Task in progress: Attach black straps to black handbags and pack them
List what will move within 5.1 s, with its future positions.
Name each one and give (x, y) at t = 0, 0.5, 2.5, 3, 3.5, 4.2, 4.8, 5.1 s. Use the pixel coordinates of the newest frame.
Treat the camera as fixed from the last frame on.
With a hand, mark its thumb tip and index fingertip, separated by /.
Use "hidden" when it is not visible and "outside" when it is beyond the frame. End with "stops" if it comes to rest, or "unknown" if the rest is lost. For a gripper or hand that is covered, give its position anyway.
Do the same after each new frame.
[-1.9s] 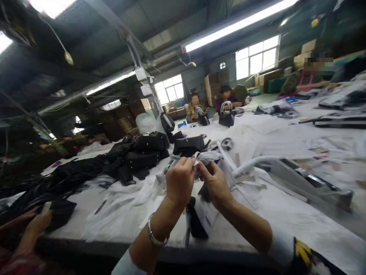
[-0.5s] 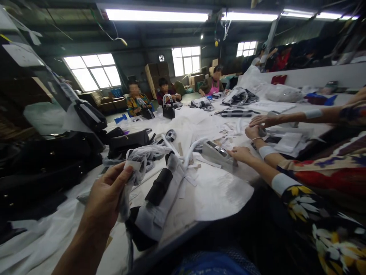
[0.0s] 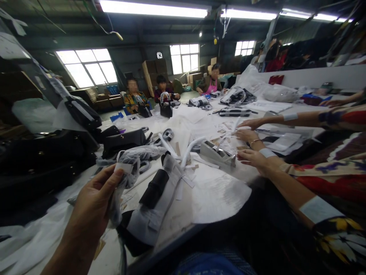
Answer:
black handbag with plastic-wrapped strap: (150, 205) (146, 207) (128, 215) (126, 224) (147, 217) (154, 223) stops
brown hang tag with string: hidden hidden hidden hidden hidden (71, 192) (101, 206) (127, 197)
left hand: (126, 168)/(123, 163) (126, 169)/(125, 162) (136, 178)/(129, 167) (94, 206)/(97, 197) (130, 197)/(128, 198) (59, 148)/(68, 143) (79, 155)/(85, 146) (84, 160)/(89, 152)
right hand: (237, 150)/(238, 146) (226, 158)/(226, 161) (133, 171)/(131, 169) (125, 154)/(130, 156) (151, 177)/(153, 168) (86, 179)/(81, 159) (86, 181)/(90, 174) (107, 169)/(108, 166)

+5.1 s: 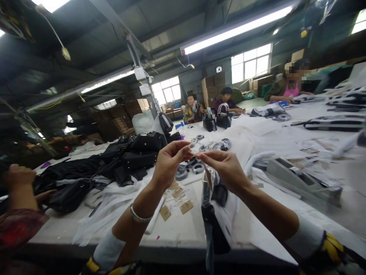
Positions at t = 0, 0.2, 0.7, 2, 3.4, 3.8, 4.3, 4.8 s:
brown hang tag with string: (209, 177) (209, 174) (214, 171) hidden (216, 200) (210, 194) (208, 199) (210, 200)
left hand: (191, 147)/(190, 144) (194, 148)/(193, 146) (204, 155)/(205, 150) (195, 183)/(194, 182) (199, 207)/(203, 209) (208, 199)/(209, 192) (211, 201)/(211, 190) (215, 203)/(213, 193)
right hand: (200, 156)/(197, 155) (203, 154)/(200, 153) (208, 155)/(204, 156) (229, 190)/(227, 192) (227, 205)/(229, 203) (214, 198)/(209, 178) unknown

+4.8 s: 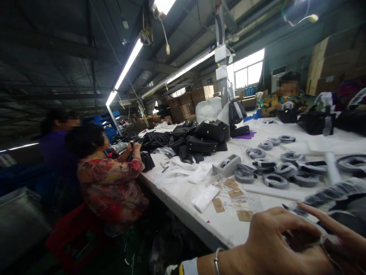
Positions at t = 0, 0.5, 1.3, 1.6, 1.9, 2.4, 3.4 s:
black handbag with plastic-wrapped strap: (340, 218) (337, 264) (352, 253) (356, 251) (354, 243) (361, 258) (347, 259)
brown hang tag with string: (333, 248) (334, 249) outside outside outside outside outside
left hand: (333, 255)/(329, 237) (322, 256)/(320, 256) outside (298, 273)/(319, 271) (307, 251)/(321, 252) (311, 254)/(305, 235) (331, 258)/(326, 249)

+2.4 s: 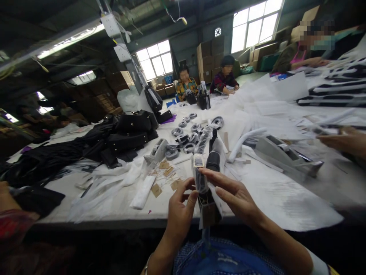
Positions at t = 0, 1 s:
brown hang tag with string: (209, 214) (211, 221)
left hand: (197, 190)/(196, 179) (203, 186)/(203, 181)
right hand: (213, 189)/(203, 171) (209, 223)/(210, 231)

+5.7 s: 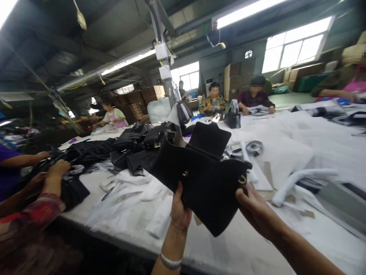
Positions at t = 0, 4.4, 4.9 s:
bundle of black straps in plastic sleeves: hidden (97, 169) (110, 168)
left hand: (180, 181)/(185, 175) (98, 159)/(97, 161) (105, 150)/(107, 151)

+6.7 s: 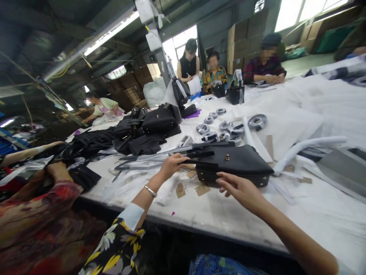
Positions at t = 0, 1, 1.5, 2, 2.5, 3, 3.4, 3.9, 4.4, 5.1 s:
black handbag with gold clasp: (233, 165) (233, 165) (233, 165) (233, 165) (230, 165) (229, 181) (230, 198) (226, 196) (229, 201) (227, 202)
single black strap in plastic sleeve: (169, 163) (196, 210) (188, 196) (189, 194) (187, 164) (184, 177) (211, 197) (224, 193) (225, 195) (229, 194)
left hand: (188, 166)/(189, 159) (212, 211)/(206, 222) (220, 203)/(233, 200) (213, 199)/(225, 196) (203, 163)/(204, 161) (207, 165)/(210, 166) (253, 188)/(244, 192) (292, 191)/(267, 192) (278, 189)/(255, 190) (278, 196)/(263, 196)
right hand: (218, 181)/(216, 175) (258, 205)/(251, 213) (255, 212)/(248, 199) (255, 213)/(248, 199) (255, 150)/(256, 153) (257, 182)/(263, 155) (275, 201)/(271, 183) (275, 204)/(271, 192) (276, 202)/(270, 187) (269, 202)/(266, 190)

